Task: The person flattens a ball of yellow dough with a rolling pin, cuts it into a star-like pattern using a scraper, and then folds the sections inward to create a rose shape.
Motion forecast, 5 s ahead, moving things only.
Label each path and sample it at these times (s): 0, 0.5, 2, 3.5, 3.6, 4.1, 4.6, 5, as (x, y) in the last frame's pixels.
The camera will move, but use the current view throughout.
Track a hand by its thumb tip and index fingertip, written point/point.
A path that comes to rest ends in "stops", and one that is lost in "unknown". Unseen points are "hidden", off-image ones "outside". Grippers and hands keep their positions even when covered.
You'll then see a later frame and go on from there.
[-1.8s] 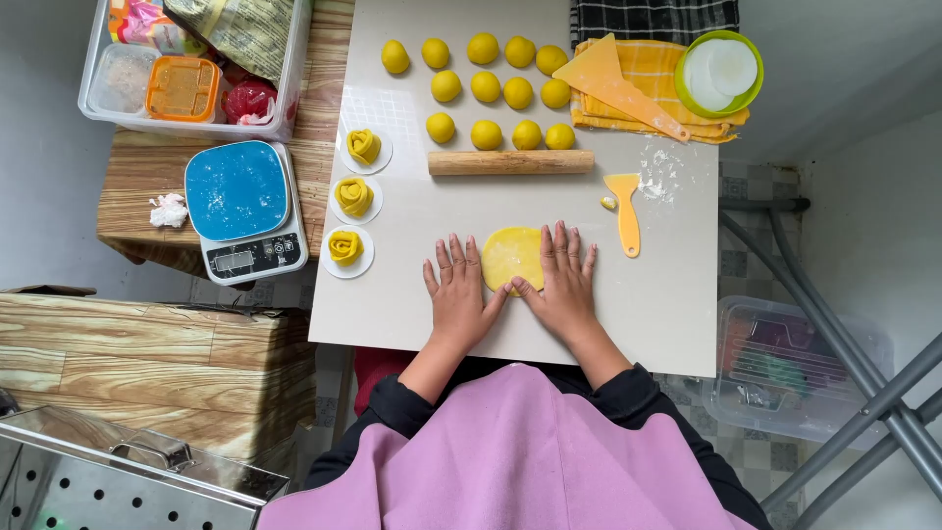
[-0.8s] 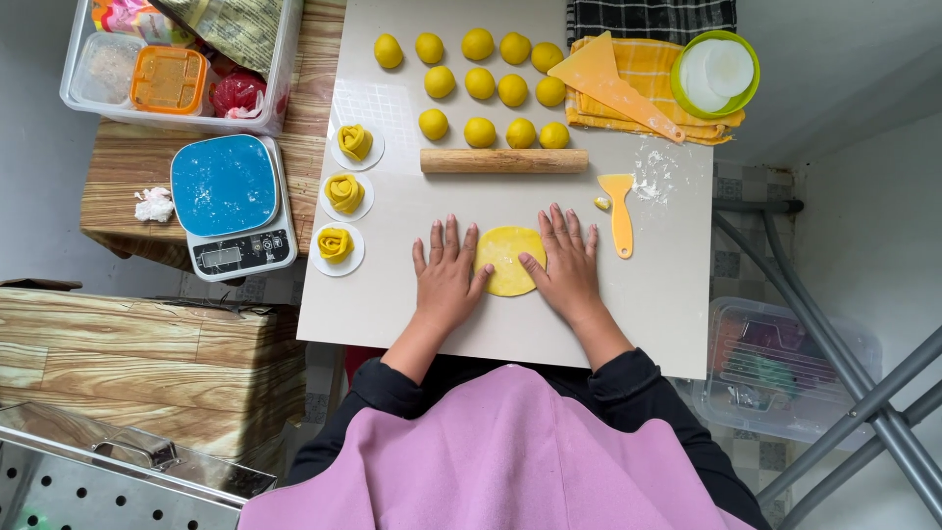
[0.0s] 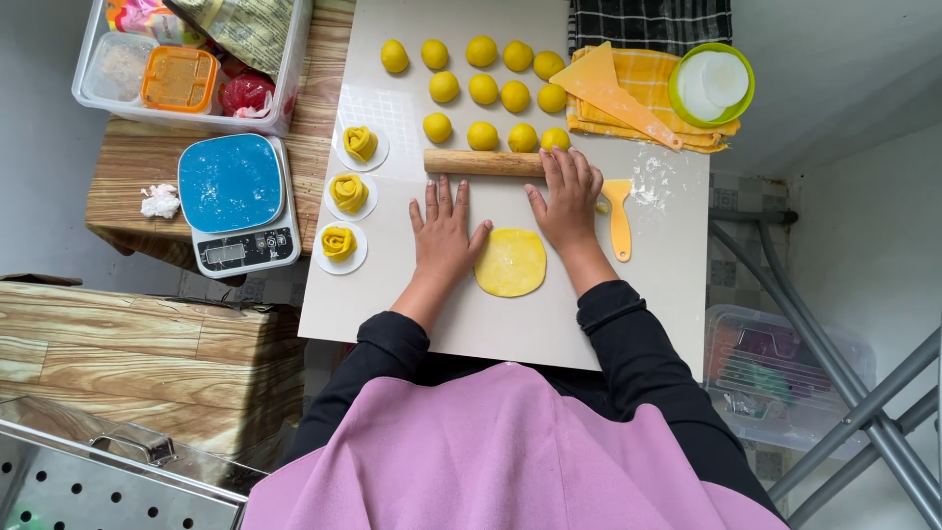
wooden rolling pin: (505, 163) (511, 169) (529, 286) (512, 227) (513, 227) (512, 255) (515, 295) (514, 280)
left hand: (489, 221)/(463, 184) (477, 220)/(450, 184) (501, 313)/(465, 269) (485, 164)/(446, 127) (482, 162)/(446, 126) (495, 223)/(458, 181) (501, 315)/(465, 264) (501, 283)/(460, 235)
right hand: (528, 185)/(539, 153) (529, 184)/(540, 163) (543, 319)/(557, 283) (531, 157)/(549, 113) (532, 159)/(549, 114) (531, 213)/(559, 169) (534, 302)/(547, 260) (533, 272)/(548, 230)

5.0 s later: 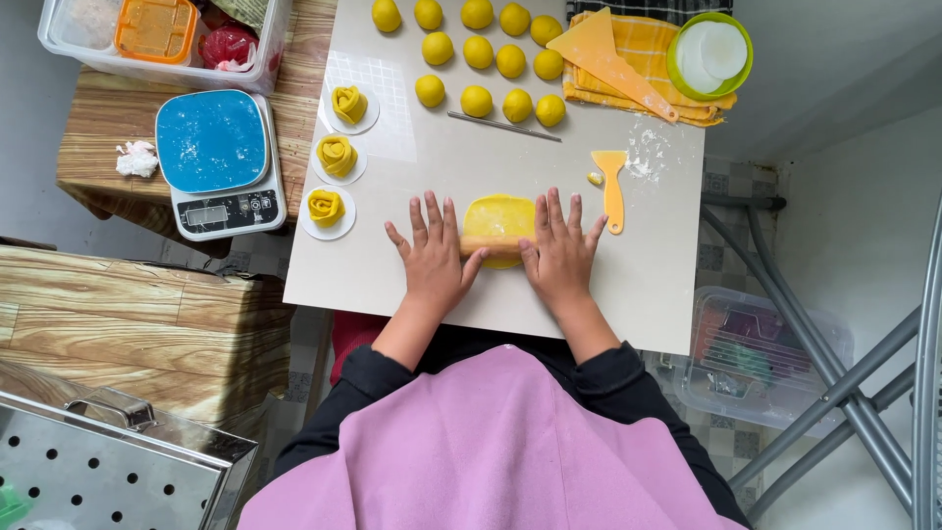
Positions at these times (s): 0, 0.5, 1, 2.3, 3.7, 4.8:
wooden rolling pin: (502, 247) (501, 209) (500, 191) (510, 264) (500, 160) (494, 140)
left hand: (488, 251)/(448, 201) (487, 178)/(442, 133) (477, 129)/(430, 90) (487, 305)/(456, 249) (501, 208)/(498, 188) (498, 196)/(500, 196)
right hand: (521, 240)/(538, 198) (519, 171)/(542, 122) (520, 126)/(546, 79) (517, 303)/(533, 258) (529, 175)/(539, 155) (511, 216)/(513, 196)

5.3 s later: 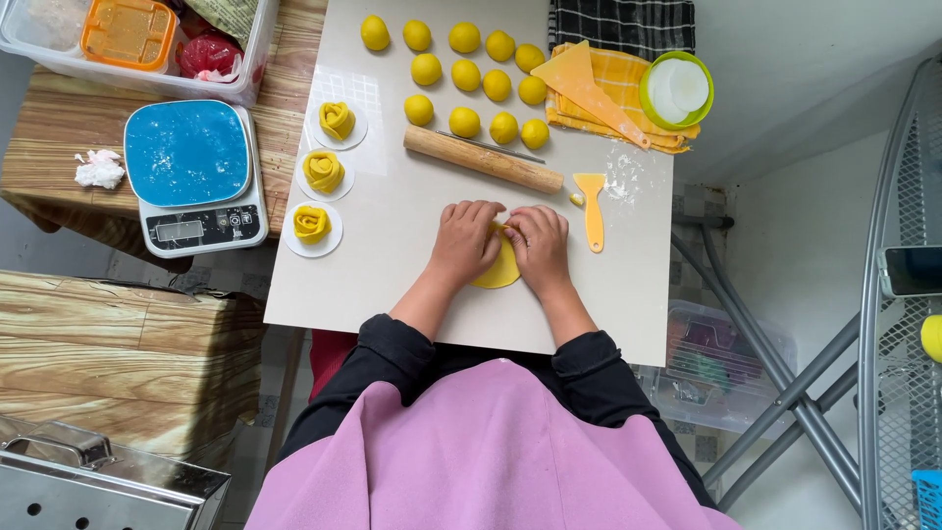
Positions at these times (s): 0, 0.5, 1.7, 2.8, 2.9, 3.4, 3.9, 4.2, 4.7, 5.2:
flat yellow dough disc: (497, 256) (496, 261) (511, 259) (498, 251) (498, 251) (502, 252) (497, 247) (501, 237) (483, 244) (507, 248)
left hand: (496, 230)/(501, 213) (500, 240)/(502, 236) (498, 241)/(498, 233) (475, 260)/(459, 231) (472, 260)/(457, 232) (480, 261)/(463, 232) (475, 255)/(465, 238) (486, 271)/(473, 256) (460, 242)/(469, 228) (505, 270)/(492, 235)
right hand: (504, 227)/(509, 227) (509, 240)/(511, 216) (537, 235)/(537, 229) (522, 240)/(528, 222) (524, 239)/(531, 220) (529, 240)/(530, 226) (491, 274)/(487, 248) (510, 253)/(506, 239) (489, 283)/(490, 263) (568, 231)/(566, 217)

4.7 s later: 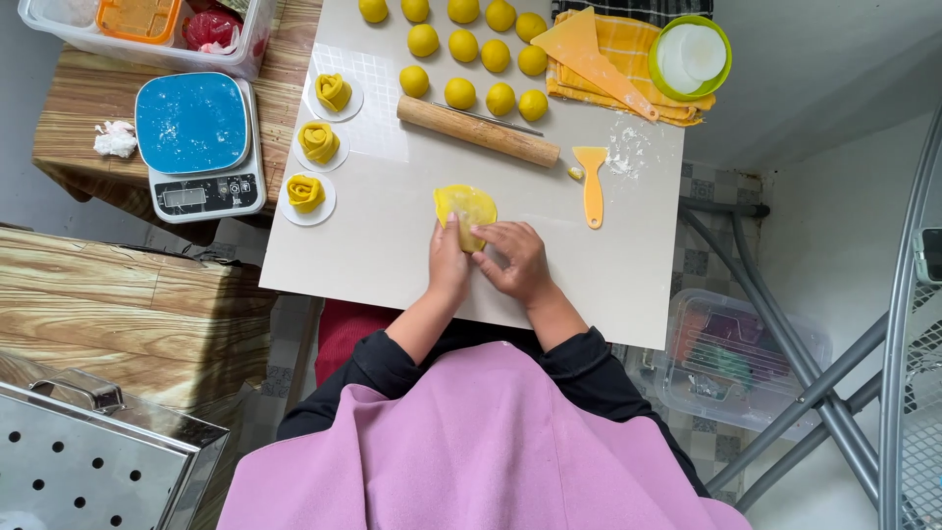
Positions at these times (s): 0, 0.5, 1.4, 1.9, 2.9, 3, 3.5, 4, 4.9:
flat yellow dough disc: (467, 215) (490, 219) (479, 225) (478, 228) (481, 238) (481, 238) (481, 237) (470, 240) (484, 232)
left hand: (448, 215)/(459, 201) (488, 241)/(478, 206) (462, 227)/(461, 204) (460, 221)/(450, 191) (467, 225)/(451, 200) (468, 225)/(454, 200) (468, 222)/(456, 201) (450, 214)/(446, 197) (452, 225)/(448, 201)
right hand: (471, 254)/(472, 234) (556, 203)/(556, 189) (478, 194)/(478, 190) (484, 195)/(485, 196) (504, 205)/(507, 197) (498, 206)/(504, 195) (494, 207)/(510, 194) (473, 225)/(467, 210) (620, 202)/(640, 180)

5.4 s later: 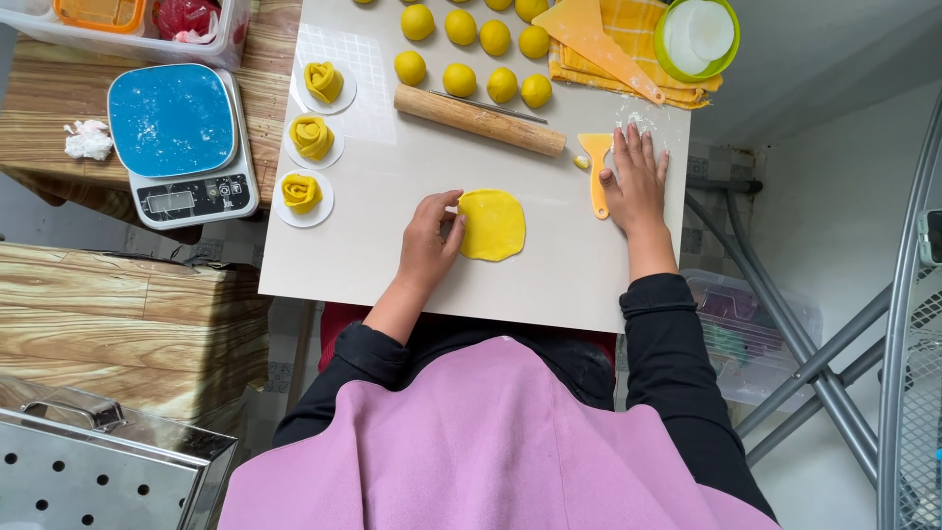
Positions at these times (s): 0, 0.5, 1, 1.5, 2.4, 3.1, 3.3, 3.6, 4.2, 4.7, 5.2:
left hand: (461, 217)/(460, 194) (456, 215)/(451, 194) (443, 210)/(440, 190) (435, 206)/(437, 188) (391, 200)/(403, 181) (397, 198)/(408, 178) (401, 198)/(409, 178) (404, 200)/(412, 178) (410, 197)/(417, 175) (450, 209)/(439, 180) (499, 248)/(481, 201)
right hand: (600, 168)/(618, 130) (642, 163)/(641, 127) (469, 268)/(480, 205) (449, 293)/(449, 221) (425, 259)/(413, 193) (424, 238)/(425, 168) (422, 228)/(429, 162) (428, 196)/(438, 137) (420, 192)/(430, 139) (456, 198)/(457, 158) (488, 241)/(495, 194)

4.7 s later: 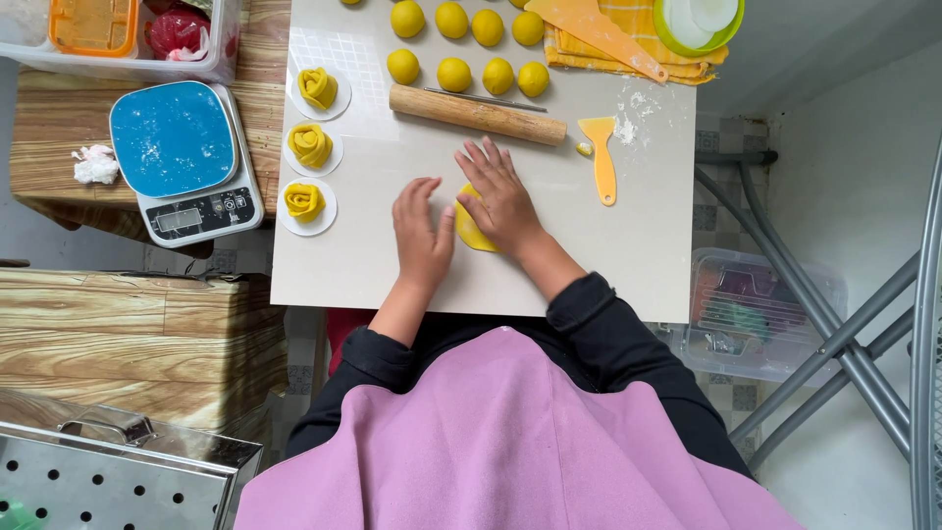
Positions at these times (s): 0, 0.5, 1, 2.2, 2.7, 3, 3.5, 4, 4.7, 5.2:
left hand: (451, 209)/(439, 180) (504, 245)/(483, 197) (504, 247)/(486, 198) (519, 289)/(515, 227) (521, 295)/(515, 229) (529, 301)/(518, 233) (534, 298)/(524, 233) stops
right hand: (458, 197)/(456, 156) (493, 238)/(497, 190) (494, 234)/(508, 184) (502, 227)/(520, 180) (503, 226)/(519, 181) (506, 226)/(522, 180) (515, 224)/(529, 178) stops

